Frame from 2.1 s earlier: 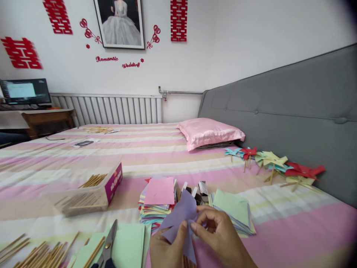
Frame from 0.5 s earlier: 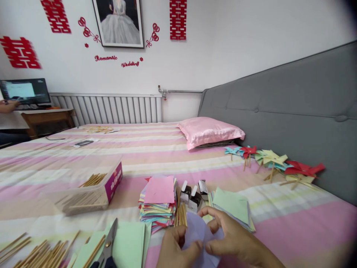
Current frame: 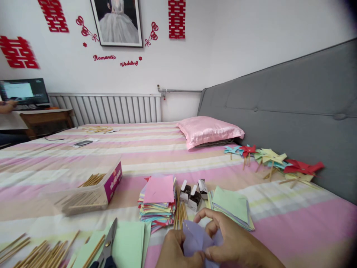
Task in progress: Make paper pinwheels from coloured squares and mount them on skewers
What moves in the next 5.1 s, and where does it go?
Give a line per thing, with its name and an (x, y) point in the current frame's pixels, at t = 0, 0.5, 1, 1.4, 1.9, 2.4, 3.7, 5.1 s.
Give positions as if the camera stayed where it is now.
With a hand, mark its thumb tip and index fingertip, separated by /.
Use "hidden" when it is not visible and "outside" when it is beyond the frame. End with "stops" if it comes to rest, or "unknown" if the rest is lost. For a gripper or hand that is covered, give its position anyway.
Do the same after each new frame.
purple paper pinwheel: (200, 244) (194, 231) (178, 219) (180, 219) (181, 218) (183, 217) (186, 220) (198, 236)
left hand: (199, 252)/(199, 248) (195, 229)/(195, 228) (181, 215)/(179, 215) (185, 218)/(184, 217) (182, 216)/(182, 216) (185, 217)/(181, 210) (190, 218)/(189, 220) (202, 237)/(198, 243)
right hand: (211, 256)/(198, 224) (203, 219)/(201, 201) (198, 248)/(187, 237) (190, 241)/(184, 240) (188, 221)/(191, 229) (188, 217)/(193, 225) (189, 218)/(188, 215) (202, 237)/(206, 236)

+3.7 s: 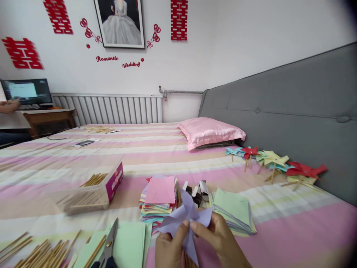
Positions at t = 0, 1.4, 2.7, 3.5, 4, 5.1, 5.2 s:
purple paper pinwheel: (188, 221) (200, 237) (179, 218) (185, 217) (191, 214) (185, 216) (185, 216)
left hand: (191, 219)/(191, 221) (204, 239)/(199, 244) (182, 218)/(179, 223) (191, 223)/(189, 223) (195, 223)/(193, 220) (191, 221)/(189, 226) (190, 221)/(189, 227)
right hand: (191, 219)/(190, 216) (204, 238)/(208, 237) (187, 230)/(186, 237) (191, 226)/(193, 236) (193, 225)/(195, 236) (190, 223)/(188, 224) (190, 224)/(188, 226)

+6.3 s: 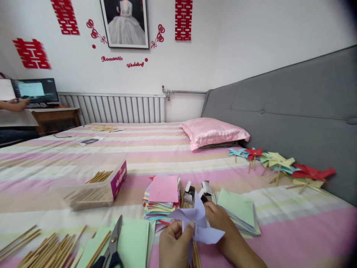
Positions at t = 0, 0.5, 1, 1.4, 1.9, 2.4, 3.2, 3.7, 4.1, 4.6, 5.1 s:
purple paper pinwheel: (195, 222) (195, 223) (191, 220) (189, 220) (183, 216) stops
left hand: (197, 222)/(196, 228) (197, 222)/(196, 227) (192, 219)/(192, 223) (191, 219)/(190, 224) (185, 215)/(184, 221) (182, 214)/(181, 219) stops
right hand: (204, 218)/(199, 214) (207, 215)/(203, 219) (207, 217)/(197, 214) (209, 217)/(202, 218) (209, 217)/(203, 219) (210, 220)/(200, 218) (208, 220)/(201, 222) (206, 220)/(200, 223) (207, 221)/(198, 216) (207, 219)/(199, 218) (208, 220)/(201, 222)

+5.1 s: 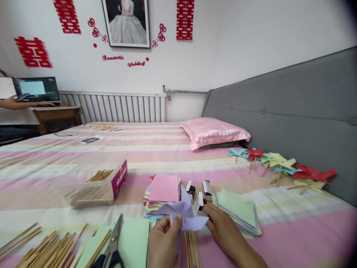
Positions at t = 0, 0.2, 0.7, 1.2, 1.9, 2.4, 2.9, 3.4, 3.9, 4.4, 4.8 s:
metal thumbtack: hidden hidden hidden hidden hidden (207, 225) (207, 229) (206, 233) hidden hidden hidden
right hand: (208, 219)/(202, 221) (209, 219)/(201, 221) (209, 220)/(202, 221) (209, 213)/(199, 217) (206, 224)/(205, 229) (214, 222)/(208, 224) (212, 223)/(208, 232) (212, 228)/(206, 233) (214, 229)/(205, 232) (217, 236)/(208, 237) (216, 236)/(208, 238)

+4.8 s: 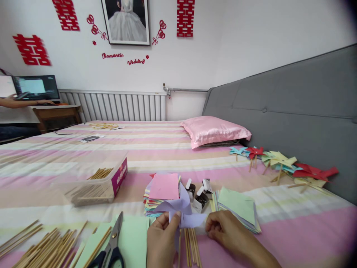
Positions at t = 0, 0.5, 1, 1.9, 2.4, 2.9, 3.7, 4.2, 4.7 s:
purple paper pinwheel: (181, 213) (181, 213) (184, 212) (191, 214) (192, 215) (195, 216) (198, 215) (206, 212) (219, 199)
left hand: (182, 211)/(182, 215) (182, 211)/(182, 215) (185, 211)/(184, 217) (193, 215)/(194, 225) (193, 216)/(196, 224) (195, 218)/(197, 223) (199, 222)/(199, 226) (189, 212)/(191, 218) (177, 223)/(177, 231)
right hand: (215, 233)/(207, 235) (213, 234)/(204, 238) (207, 212)/(208, 215) (196, 219)/(195, 223) (198, 217)/(198, 224) (197, 218)/(191, 206) (196, 215)/(193, 211) (205, 213)/(204, 211) (220, 199)/(218, 197)

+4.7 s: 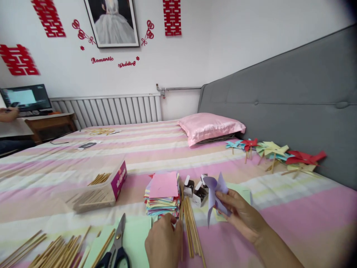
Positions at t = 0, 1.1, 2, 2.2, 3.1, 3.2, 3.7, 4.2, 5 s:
purple paper pinwheel: (215, 192) (234, 195) (237, 203) (239, 204) (243, 204) (243, 204) (245, 204) stops
wooden skewer: (181, 210) (211, 213) (220, 218) (221, 218) (224, 218) (224, 218) (224, 218) (225, 220) (227, 221)
left hand: (178, 219)/(179, 227) (207, 230)/(209, 238) (219, 240)/(214, 242) (218, 239)/(213, 241) (221, 237)/(217, 241) (222, 236)/(218, 242) (221, 236)/(216, 242) (223, 237)/(216, 243) (224, 240)/(217, 244)
right hand: (215, 192)/(214, 191) (234, 190)/(230, 189) (237, 201)/(234, 198) (237, 203)/(237, 201) (235, 206)/(238, 203) (235, 204)/(238, 200) (232, 204)/(235, 201) (233, 201)/(240, 205) (241, 207)/(232, 197)

